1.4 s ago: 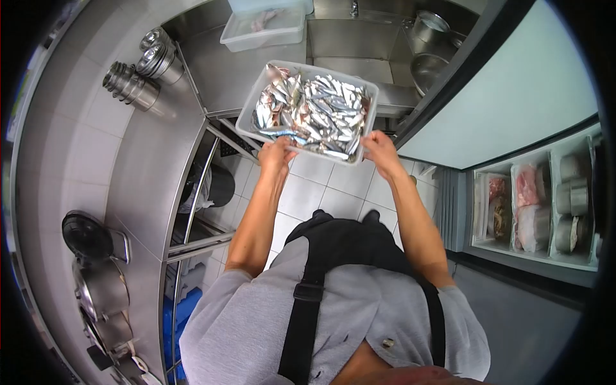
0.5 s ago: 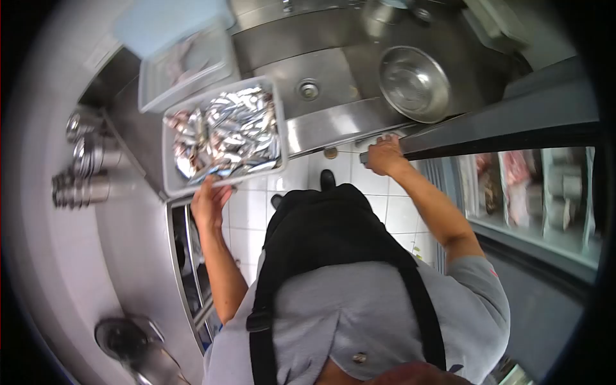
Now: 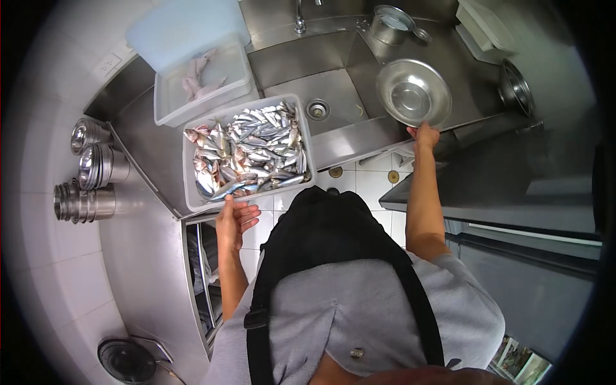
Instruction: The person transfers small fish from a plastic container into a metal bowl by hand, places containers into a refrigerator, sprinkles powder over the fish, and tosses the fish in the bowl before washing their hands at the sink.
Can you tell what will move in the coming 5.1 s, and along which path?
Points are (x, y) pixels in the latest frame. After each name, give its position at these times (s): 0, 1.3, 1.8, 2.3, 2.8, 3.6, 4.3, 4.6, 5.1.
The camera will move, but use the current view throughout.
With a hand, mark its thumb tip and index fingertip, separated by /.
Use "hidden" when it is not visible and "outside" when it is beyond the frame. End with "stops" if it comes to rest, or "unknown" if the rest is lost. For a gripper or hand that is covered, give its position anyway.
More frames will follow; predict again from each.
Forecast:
clear plastic container of fish: (248, 152) (245, 155) (240, 161) (237, 163) (233, 164) (228, 171) (228, 171) (236, 169) (237, 168)
round metal bowl: (413, 94) (319, 104) stops
left hand: (227, 195)/(245, 205) (239, 194)/(247, 201) (238, 194)/(245, 201) (238, 193)/(245, 200) (244, 196)/(248, 191) (237, 191)/(242, 200) stops
right hand: (421, 117)/(420, 119) (257, 142)/(242, 126) (255, 151)/(247, 121) (255, 159)/(249, 118) (254, 162)/(240, 128) (257, 151)/(241, 122) (253, 151)/(239, 125) (250, 156)/(241, 131) (250, 137)/(242, 124)

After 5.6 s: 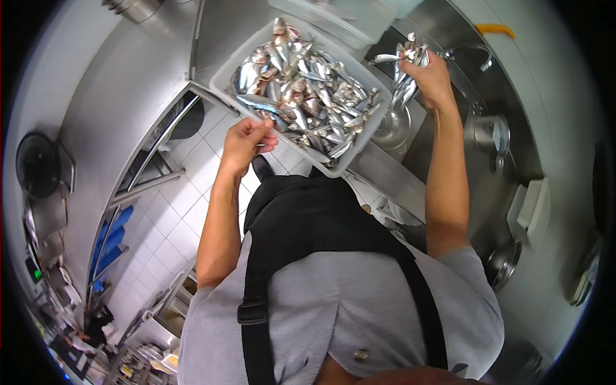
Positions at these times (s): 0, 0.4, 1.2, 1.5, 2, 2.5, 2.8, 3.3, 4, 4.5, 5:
clear plastic container of fish: (301, 95) (311, 95) (301, 93) (297, 92) (294, 92) (290, 92) (290, 92) (296, 94) (316, 97) (305, 92) (298, 93)
handful of small silver fish: (407, 67) (396, 108) hidden hidden hidden hidden hidden hidden hidden hidden hidden
handful of small silver fish: hidden hidden hidden hidden hidden hidden (310, 66) (344, 54) hidden hidden hidden
right hand: (399, 64)/(399, 57) (398, 109)/(400, 97) (327, 87)/(339, 67) (321, 84)/(340, 67) (307, 76)/(335, 60) (297, 77)/(316, 61) (306, 70)/(319, 61) (342, 58)/(340, 54) (416, 99)/(419, 95) (357, 99)/(359, 82) (329, 112)/(342, 85)

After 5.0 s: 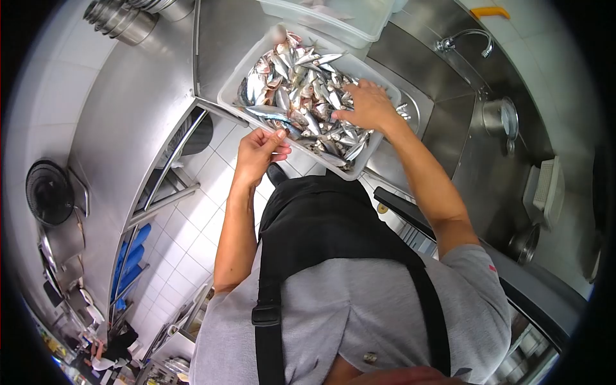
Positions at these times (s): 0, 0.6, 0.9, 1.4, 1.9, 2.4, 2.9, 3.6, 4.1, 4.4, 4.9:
clear plastic container of fish: (307, 99) (308, 101) (308, 99) (309, 99) (316, 98) (322, 100) (310, 101) (301, 104) (292, 107) stops
handful of small silver fish: hidden hidden hidden (350, 101) (392, 63) hidden hidden hidden hidden hidden hidden
right hand: (339, 116)/(349, 87) (343, 113)/(349, 95) (347, 109)/(351, 98) (349, 104)/(354, 98) (388, 60)/(392, 63) (426, 85)/(431, 81) (309, 70)/(309, 64) (251, 79)/(284, 43) (256, 57)/(267, 55) (255, 59)/(263, 57) (252, 68)/(259, 61)

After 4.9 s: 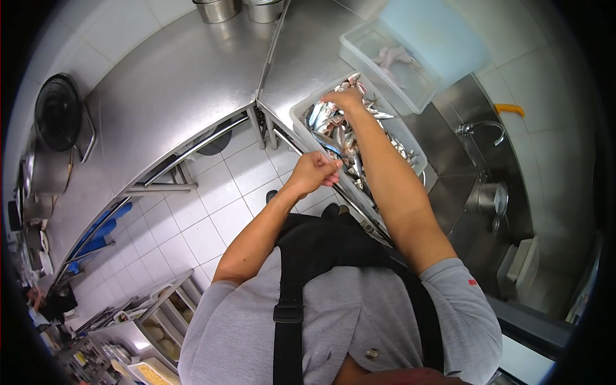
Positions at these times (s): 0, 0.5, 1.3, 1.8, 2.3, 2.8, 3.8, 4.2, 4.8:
clear plastic container of fish: (356, 144) (358, 145) (359, 147) (361, 141) (371, 144) (373, 147) (360, 142) (362, 140) (369, 143)
handful of small silver fish: hidden (342, 87) (342, 83) (398, 87) (461, 155) (452, 164) hidden hidden hidden
handful of small silver fish: hidden hidden hidden hidden hidden hidden hidden (326, 136) (453, 143)
right hand: (322, 99)/(329, 96) (319, 100)/(340, 90) (327, 98)/(337, 89) (398, 78)/(405, 71) (459, 148)/(463, 141) (443, 169)/(445, 167) (338, 129)/(327, 123) (333, 147)/(327, 129) (450, 138)/(450, 130)

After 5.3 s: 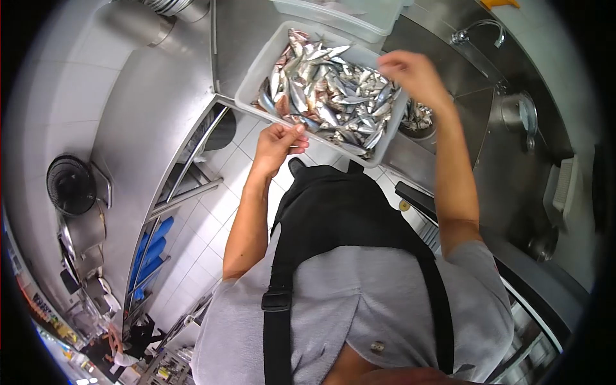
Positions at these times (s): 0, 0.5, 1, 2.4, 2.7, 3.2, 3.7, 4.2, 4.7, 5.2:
handful of small silver fish: hidden hidden (269, 94) (439, 82) hidden hidden hidden hidden hidden hidden
left hand: (300, 126)/(299, 133) (299, 126)/(299, 132) (299, 126)/(298, 133) (300, 125)/(299, 133) (301, 126)/(300, 133) (274, 129)/(285, 140) (272, 143)/(279, 151) (270, 149)/(277, 156) (281, 140)/(291, 146) (280, 126)/(290, 132)
right hand: (386, 72)/(384, 63) (290, 103)/(299, 91) (265, 103)/(283, 96) (445, 57)/(448, 65) (395, 71)/(392, 64) (317, 120)/(320, 104) (309, 123)/(298, 101) (306, 127)/(292, 107) (294, 124)/(287, 108) (292, 122)/(297, 117)

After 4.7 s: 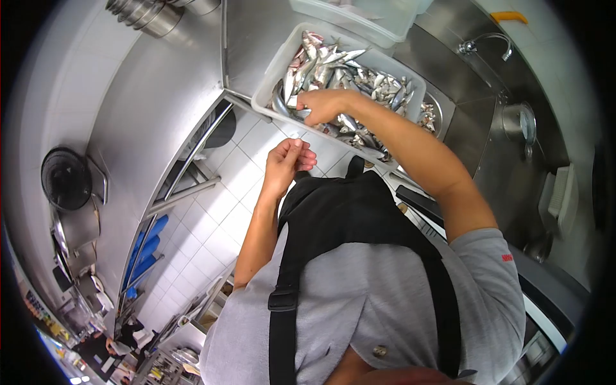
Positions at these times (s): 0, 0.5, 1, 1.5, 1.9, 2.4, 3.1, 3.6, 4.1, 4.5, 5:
handful of small silver fish: hidden (311, 110) (336, 107) (423, 64) (454, 90) hidden hidden hidden hidden hidden hidden
handful of small silver fish: hidden hidden hidden hidden hidden hidden hidden (343, 92) (412, 52) (477, 77) hidden
left hand: (297, 139)/(306, 146) (298, 125)/(306, 132) stops
right hand: (310, 125)/(302, 108) (310, 122)/(314, 118) (325, 82)/(330, 92) (426, 20)/(419, 31) (451, 67)/(450, 73) (424, 54)/(420, 48) (338, 99)/(332, 96) (356, 98)/(346, 96) (427, 61)/(420, 46) (480, 92)/(480, 85) (478, 88)/(481, 79)

